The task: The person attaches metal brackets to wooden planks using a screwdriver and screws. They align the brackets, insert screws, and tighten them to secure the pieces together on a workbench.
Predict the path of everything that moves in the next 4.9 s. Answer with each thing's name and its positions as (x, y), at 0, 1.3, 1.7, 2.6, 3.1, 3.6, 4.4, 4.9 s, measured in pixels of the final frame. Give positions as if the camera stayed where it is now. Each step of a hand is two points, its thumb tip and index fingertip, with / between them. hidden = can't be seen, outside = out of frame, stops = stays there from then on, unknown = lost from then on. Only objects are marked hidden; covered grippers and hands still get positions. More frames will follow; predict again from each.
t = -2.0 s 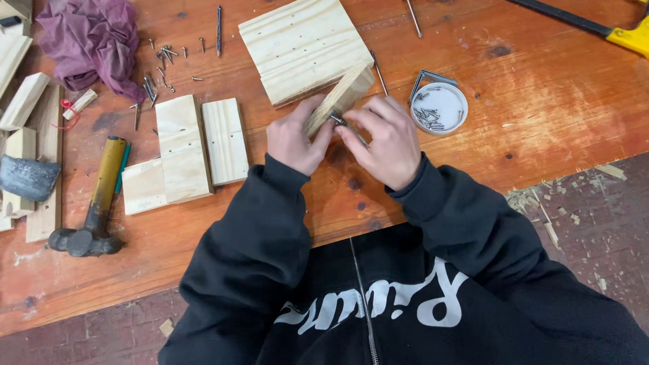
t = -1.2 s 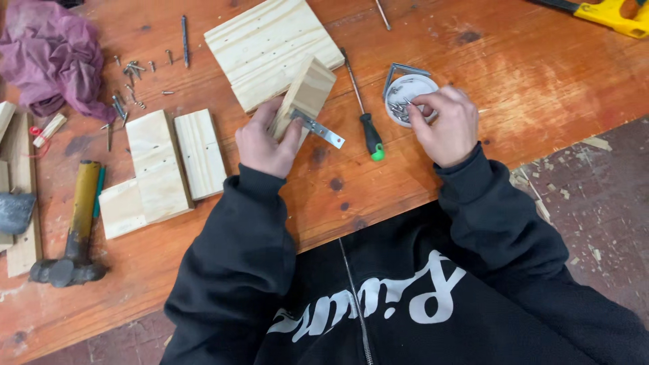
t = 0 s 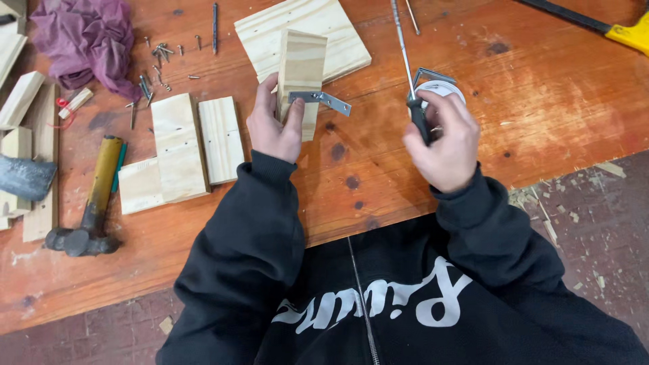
short pine plank: (301, 83) (289, 71) stops
metal L-bracket: (320, 97) (308, 93) (310, 92) (308, 98) stops
black and green screwdriver: (413, 98) (377, 148) (383, 136) (382, 137) (384, 136) stops
small silver screw: (317, 95) (303, 90) (304, 89) (302, 95) stops
right hand: (411, 126)/(415, 96) (390, 147)/(378, 138) (389, 140)/(395, 126) (395, 139)/(396, 132) (398, 138)/(398, 132) (400, 136)/(404, 136) stops

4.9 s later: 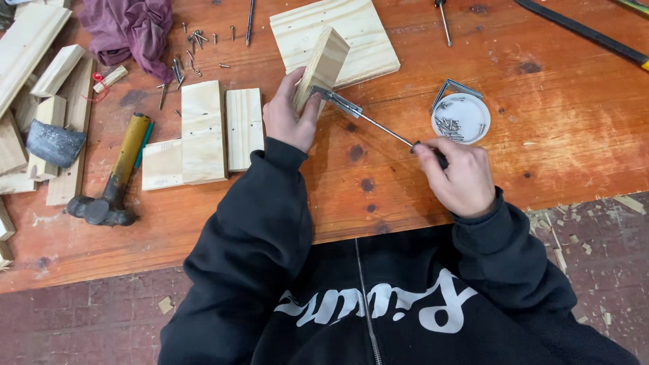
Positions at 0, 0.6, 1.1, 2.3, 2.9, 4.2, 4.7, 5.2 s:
short pine plank: (320, 71) (323, 77) (325, 75) (335, 100) (331, 98) (358, 129) (363, 122) (363, 122)
metal L-bracket: (336, 98) (337, 103) (337, 103) (345, 117) (345, 113) (357, 133) (364, 133) (444, 99)
black and green screwdriver: (411, 146) (416, 144) (417, 148) (425, 126) (432, 129) stops
small silver screw: (331, 96) (333, 102) (334, 103) (361, 148) hidden hidden hidden hidden
left hand: (315, 96)/(309, 71) (319, 99)/(311, 71) (320, 98)/(312, 70) (331, 108)/(325, 86) (328, 104)/(318, 74) (347, 125)/(339, 112) (377, 131)/(376, 127) (412, 96)/(407, 96)
right hand: (420, 148)/(424, 145) (421, 149)/(429, 142) (418, 155)/(424, 141) (425, 141)/(431, 129) (361, 158)/(354, 151) (457, 126)/(458, 123) (437, 134)/(438, 131) (459, 111)/(468, 100)

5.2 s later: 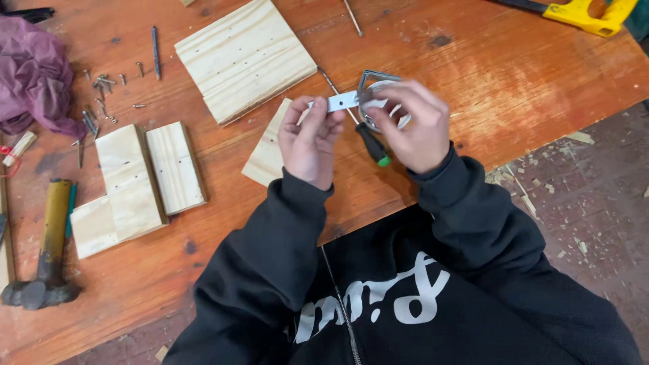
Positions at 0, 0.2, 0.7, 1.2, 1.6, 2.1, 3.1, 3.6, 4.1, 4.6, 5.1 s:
short pine plank: (274, 144) (274, 144) (274, 144) (274, 144) (274, 144) (274, 144) (274, 144) (274, 144) (269, 147) (199, 144) (161, 160)
metal L-bracket: (352, 98) (377, 70) (370, 52) (365, 67) stops
left hand: (321, 101)/(320, 102) (350, 90)/(345, 91) (357, 101)/(352, 84) (360, 104)/(358, 98) (355, 103)/(358, 100) (354, 101)/(358, 104) (354, 104)/(360, 100) (350, 143)/(341, 135) (282, 189)/(259, 162) (236, 187)/(189, 176) (187, 216)/(113, 191)
right hand: (369, 107)/(374, 94) (403, 69)/(403, 64) (401, 62)/(404, 66) (397, 68)/(396, 71) (397, 72)/(396, 75) (398, 73)/(396, 77) (389, 72)/(397, 75) (390, 89)/(394, 88) (300, 160)/(304, 116) (236, 152)/(252, 107) (186, 162)/(192, 128)

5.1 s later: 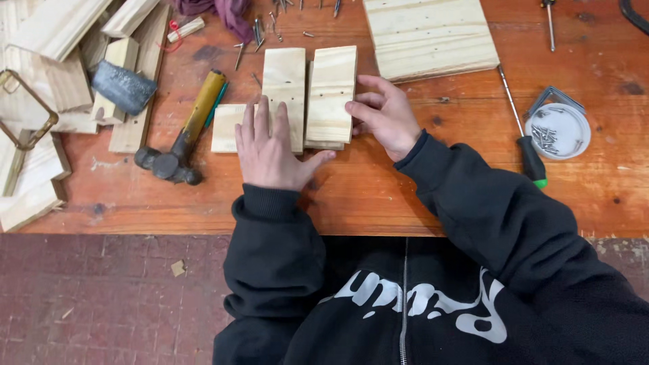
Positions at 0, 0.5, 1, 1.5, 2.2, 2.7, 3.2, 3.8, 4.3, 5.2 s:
left hand: (332, 155)/(283, 104) (313, 151)/(286, 113) (314, 151)/(286, 112) (316, 151)/(286, 112) (403, 171)/(399, 136) (443, 205)/(418, 138) (438, 196)/(416, 139) (435, 190)/(417, 145) (329, 139)/(306, 113) (296, 143)/(267, 116)
right hand: (348, 105)/(360, 77) (341, 110)/(348, 93) (342, 116)/(347, 97) (342, 116)/(348, 98) (405, 160)/(408, 141) (461, 177)/(479, 155) (451, 176)/(468, 156) (449, 175)/(462, 156) (358, 167)/(359, 145) (292, 134)/(298, 109)

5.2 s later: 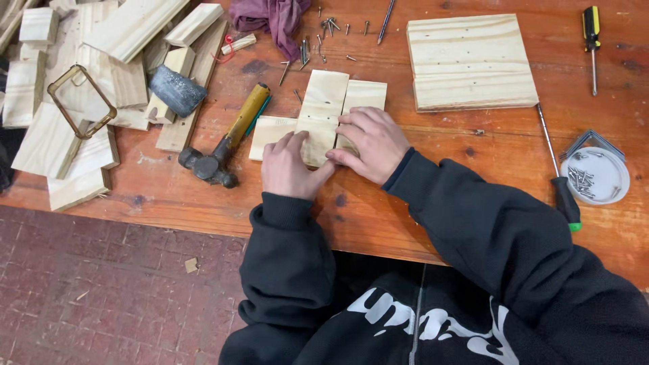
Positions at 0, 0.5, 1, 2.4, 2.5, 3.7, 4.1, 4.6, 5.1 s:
pine plank with a dark mark: (319, 118) (336, 97) (474, 134) (483, 154) (478, 166) (487, 189) stops
left hand: (332, 162)/(307, 134) (347, 157)/(316, 121) (487, 213)/(470, 167) (498, 219)/(470, 158) (500, 232)/(468, 159) (494, 255)/(478, 177) (496, 250)/(475, 176) stops
right hand: (329, 153)/(337, 131) (353, 123)/(371, 82) (485, 140)/(499, 117) (489, 159)/(502, 132) (493, 171)/(503, 145) (586, 141)/(588, 130) (591, 135)/(595, 128) (595, 133)/(593, 127) (613, 134)/(610, 133)

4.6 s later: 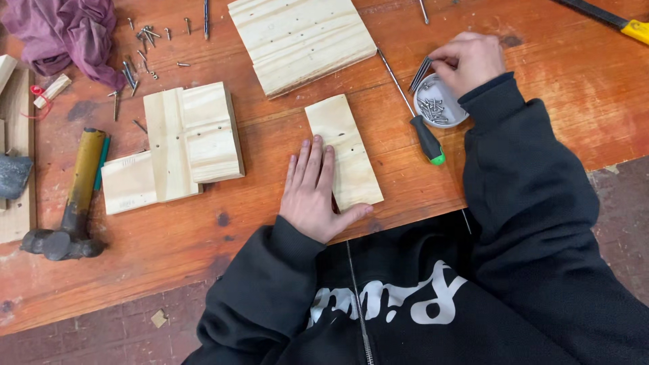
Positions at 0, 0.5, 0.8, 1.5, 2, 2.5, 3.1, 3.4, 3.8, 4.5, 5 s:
metal L-bracket: (428, 58) (430, 59) (440, 49) (359, 149) (359, 151) (359, 152) (359, 152) (359, 152) (359, 151) (356, 151) (349, 155)
small silver screw: hidden hidden hidden hidden hidden hidden hidden hidden hidden (366, 136) (352, 151)
left hand: (372, 210)/(330, 148) (373, 210)/(331, 148) (373, 213)/(331, 151) (367, 205)/(331, 154) (367, 201)/(330, 152) (367, 201)/(331, 153) (366, 202)/(330, 150) (366, 203)/(330, 151) (366, 201)/(332, 150) (366, 200)/(340, 159) (366, 199)/(340, 158)
right hand: (434, 61)/(430, 56) (445, 58)/(442, 57) (460, 43)/(458, 39) (362, 151)/(362, 133) (364, 154)/(364, 140) (363, 155)/(366, 143) (394, 136)/(396, 115) (429, 113)/(430, 101) (429, 113)/(424, 103) (363, 136)/(362, 131) (354, 150)/(346, 118)

